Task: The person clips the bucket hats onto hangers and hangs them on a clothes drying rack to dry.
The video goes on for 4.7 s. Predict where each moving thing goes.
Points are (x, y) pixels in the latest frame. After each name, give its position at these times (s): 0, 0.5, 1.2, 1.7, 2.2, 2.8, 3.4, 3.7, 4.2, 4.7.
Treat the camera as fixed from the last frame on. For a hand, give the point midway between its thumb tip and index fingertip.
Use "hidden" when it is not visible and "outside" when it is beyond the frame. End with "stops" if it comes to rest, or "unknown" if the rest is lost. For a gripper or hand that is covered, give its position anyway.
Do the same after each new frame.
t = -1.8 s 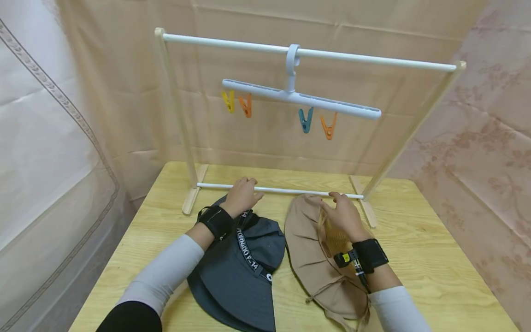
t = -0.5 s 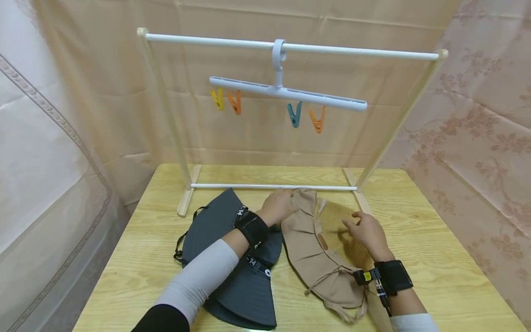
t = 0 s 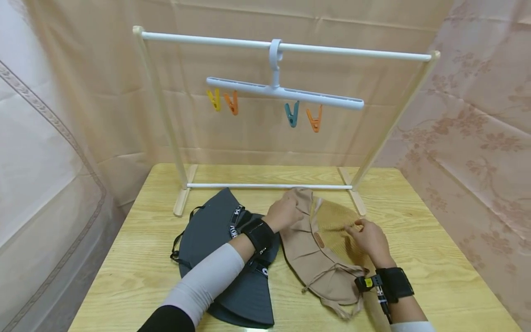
left hand: (302, 211) (306, 220) (311, 231) (316, 237) (318, 226) (316, 236) stops
right hand: (352, 227) (353, 233) (360, 237) (359, 241) (358, 241) (363, 244) (364, 237) (360, 234) (360, 230) (364, 226)

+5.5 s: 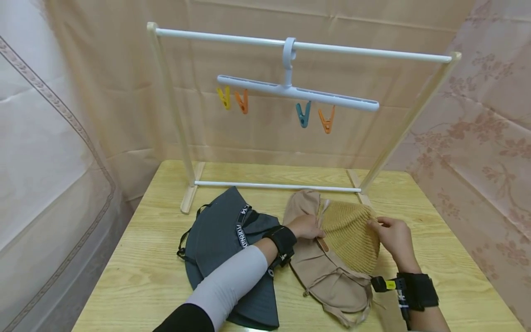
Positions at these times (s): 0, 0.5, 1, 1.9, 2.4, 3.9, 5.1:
tan bucket hat with woven crown: (331, 250) (331, 249) (331, 248) (331, 246) (330, 246) (328, 235) (324, 222)
left hand: (320, 236) (320, 232) (325, 225) (325, 225) (324, 225) (322, 213) (318, 199)
right hand: (371, 221) (370, 217) (369, 215) (368, 210) (368, 209) (357, 190) (343, 175)

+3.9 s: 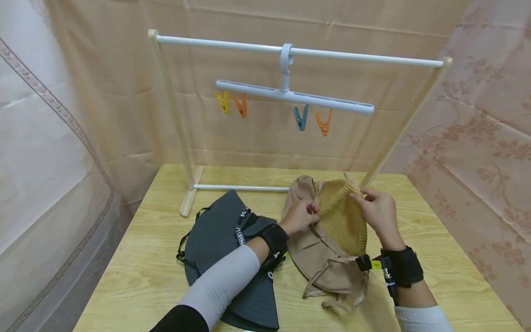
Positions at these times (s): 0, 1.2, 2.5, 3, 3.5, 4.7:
tan bucket hat with woven crown: (327, 236) (322, 223) (318, 210) (319, 209) (318, 210) (323, 200)
left hand: (320, 215) (316, 201) (311, 189) (309, 187) (308, 187) (309, 163)
right hand: (354, 191) (340, 177) (328, 163) (330, 164) (331, 168) (330, 155)

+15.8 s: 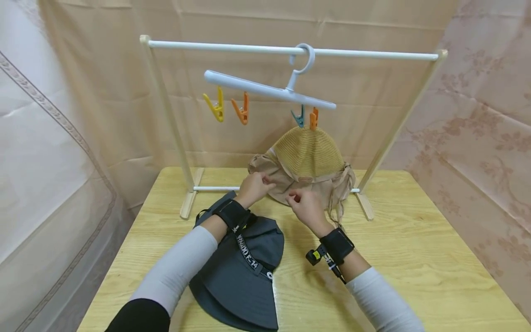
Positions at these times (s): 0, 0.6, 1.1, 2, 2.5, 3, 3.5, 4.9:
left hand: (274, 184) (254, 202) (244, 216) (243, 222) (243, 223) (243, 223) (242, 223) (237, 228)
right hand: (288, 196) (278, 211) (264, 223) (260, 240) (259, 242) stops

